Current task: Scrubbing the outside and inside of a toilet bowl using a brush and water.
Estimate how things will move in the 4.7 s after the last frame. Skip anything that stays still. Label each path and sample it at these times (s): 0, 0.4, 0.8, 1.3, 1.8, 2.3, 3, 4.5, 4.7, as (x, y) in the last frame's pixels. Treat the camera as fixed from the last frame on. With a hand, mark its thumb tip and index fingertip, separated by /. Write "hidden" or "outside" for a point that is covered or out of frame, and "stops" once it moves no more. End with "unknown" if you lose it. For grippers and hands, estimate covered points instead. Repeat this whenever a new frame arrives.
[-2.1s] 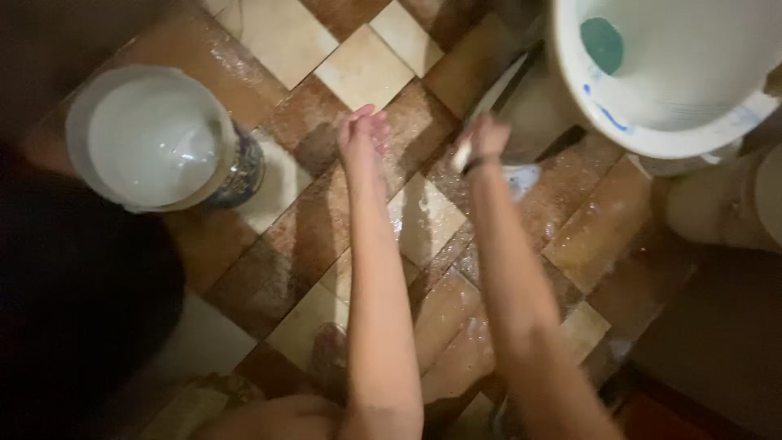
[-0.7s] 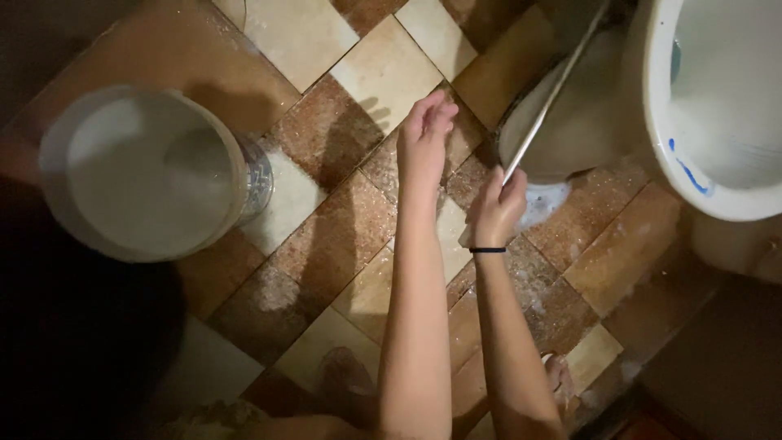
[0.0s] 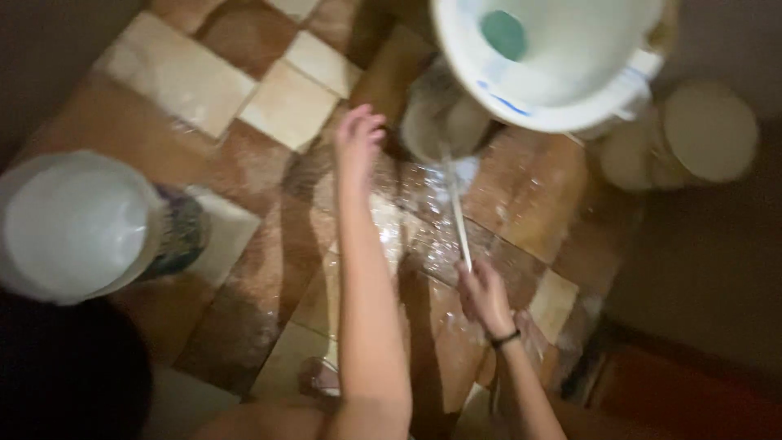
toilet brush with metal shaft and white grip: (458, 220) (487, 241) (489, 208) (467, 192) (471, 163) (503, 182) (514, 138) (470, 231) (463, 254)
left hand: (370, 118)/(370, 106) (396, 129)/(396, 120) (411, 149)/(411, 144) (402, 165)/(404, 160) (412, 169)/(414, 164) (416, 166)/(420, 164) (423, 156)/(427, 154) (370, 148)/(373, 140) (357, 158)/(360, 149)
right hand: (462, 265)/(457, 270) (480, 291)/(473, 289) (479, 241)/(479, 218) (450, 238)/(458, 226) (459, 191)/(456, 189) (505, 219)/(513, 192) (494, 162)/(499, 153) (461, 280)/(461, 283) (466, 311)/(469, 289)

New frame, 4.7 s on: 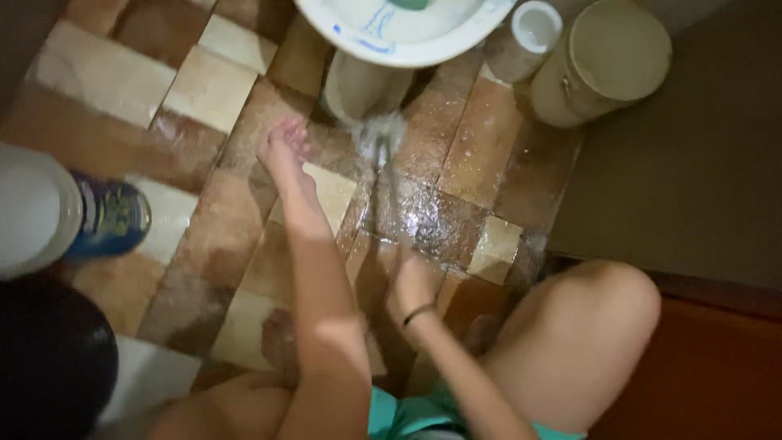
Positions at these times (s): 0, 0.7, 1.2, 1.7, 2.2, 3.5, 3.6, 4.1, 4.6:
toilet brush with metal shaft and white grip: (393, 208) (388, 186) (391, 172) (374, 157) (370, 156) (459, 128) (464, 134) (459, 133) (480, 114)
left hand: (279, 126)/(283, 118) (276, 157)/(280, 151) (392, 169)/(398, 177) (375, 182)/(376, 190) (369, 179)/(370, 190) (381, 132)/(386, 126) (379, 133)/(385, 126) (373, 134)/(379, 127) (354, 145)/(360, 136)
right hand: (401, 261)/(403, 240) (378, 234)/(386, 214) (378, 231)/(380, 207) (370, 242)/(377, 221) (364, 236)/(369, 215) (489, 149)/(503, 149) (485, 156)/(500, 147) (480, 155)/(499, 157) (497, 144)/(512, 153)

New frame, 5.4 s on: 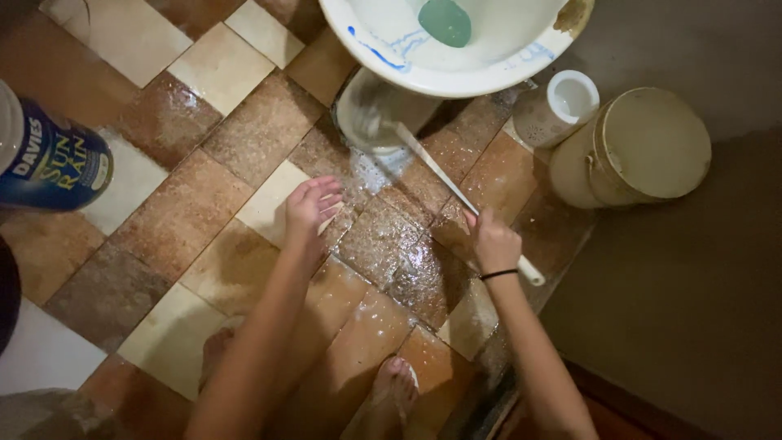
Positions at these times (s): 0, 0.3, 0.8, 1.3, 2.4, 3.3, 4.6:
toilet brush with metal shaft and white grip: (450, 186) (424, 188) (401, 167) (400, 206) (475, 205) (424, 179) (426, 169)
left hand: (321, 186)/(330, 179) (306, 187)/(316, 179) (288, 177)/(296, 168) (259, 189)/(270, 180) (311, 189)/(317, 184) (314, 188)/(322, 186) (336, 190)/(344, 189)
right hand: (463, 216)/(484, 224) (433, 210)/(452, 215) (414, 194)/(433, 202) (408, 222)/(426, 231) (470, 237)/(468, 246) (419, 201)/(413, 206) (427, 190)/(427, 192)

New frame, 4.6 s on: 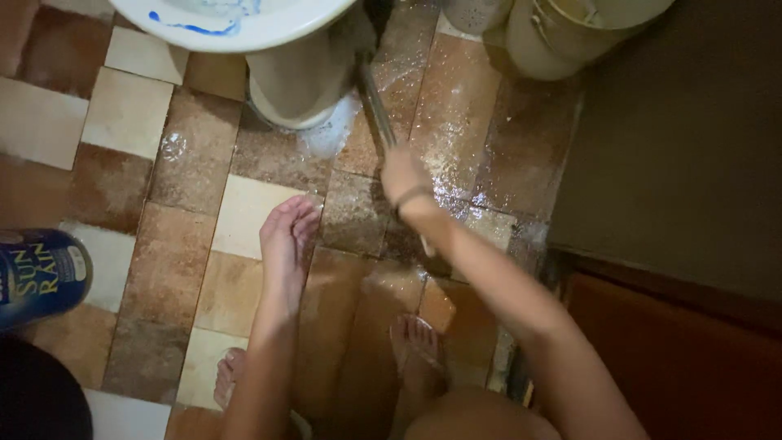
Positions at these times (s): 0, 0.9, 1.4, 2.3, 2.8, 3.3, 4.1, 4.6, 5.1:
toilet brush with metal shaft and white grip: (385, 132) (370, 75) (393, 94) (358, 173) (304, 178) (321, 202) (398, 163) (398, 167) (396, 148)
left hand: (290, 204)/(300, 197) (282, 207)/(289, 198) (280, 208)/(288, 199) (256, 212)/(264, 199) (227, 214)/(237, 204) (175, 123)/(183, 112) outside outside outside
right hand: (395, 155)/(398, 156) (361, 89)/(355, 122) (384, 112)/(367, 134) (345, 185)/(330, 222) (296, 168)/(285, 206) (338, 203)/(341, 234) (429, 192)/(465, 226) (411, 191)/(449, 192) (415, 177)/(454, 187)

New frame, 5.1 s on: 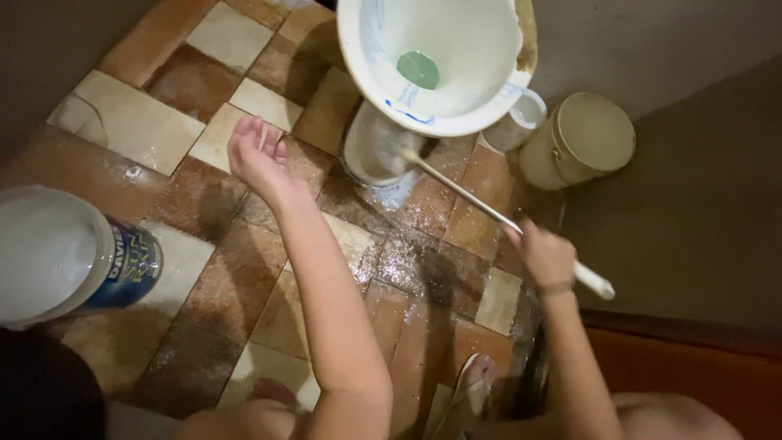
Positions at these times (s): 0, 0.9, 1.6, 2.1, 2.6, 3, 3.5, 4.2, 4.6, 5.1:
toilet brush with metal shaft and white grip: (491, 213) (535, 191) (486, 165) (504, 199) (451, 244) (441, 225) (441, 204) (433, 208) (401, 222) (441, 200)
left hand: (248, 135)/(248, 119) (270, 150)/(265, 135) (301, 166)/(298, 153) (330, 159)/(330, 147) (286, 167)/(288, 153) (256, 151)/(258, 137) (270, 169)/(274, 165) (259, 171)/(265, 163) (150, 172)/(164, 157) (362, 157)/(363, 142)
right hand: (505, 232)/(530, 242) (554, 205)/(582, 208) (504, 178)/(531, 178) (514, 211)/(537, 216) (452, 261)/(443, 272) (428, 241)/(414, 254) (446, 199)/(424, 218) (434, 205)/(417, 217) (409, 218)/(415, 233) (449, 189)/(457, 204)

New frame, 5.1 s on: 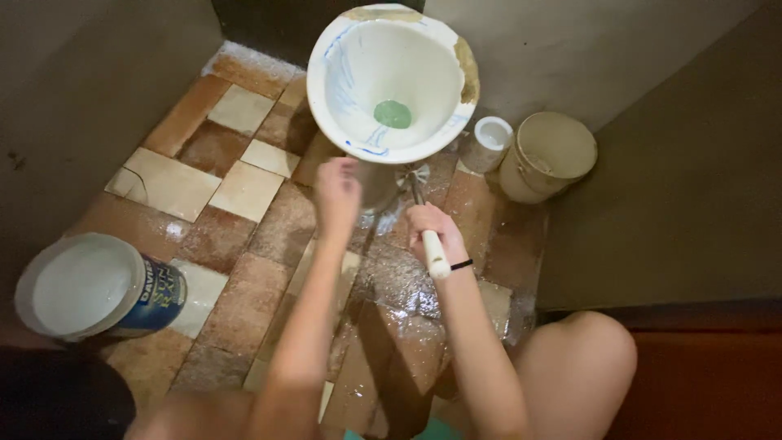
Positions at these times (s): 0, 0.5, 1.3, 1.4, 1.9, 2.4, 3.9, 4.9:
toilet brush with metal shaft and white grip: (422, 210) (482, 198) (516, 163) (508, 154) (574, 142) (513, 152) (220, 97) (217, 44)
left hand: (350, 178)/(352, 166) (462, 203)/(477, 187) (497, 166)/(502, 163) (500, 164)/(501, 169) (538, 152)/(551, 137) (500, 162)/(509, 148) (250, 113)/(241, 108) (231, 76)/(233, 58)
right hand: (428, 201)/(435, 213) (526, 198)/(515, 196) (617, 142)/(585, 159) (595, 126)/(580, 151) (696, 118)/(669, 141) (608, 120)/(595, 138) (108, 54)/(114, 33) (126, 15)/(130, 6)

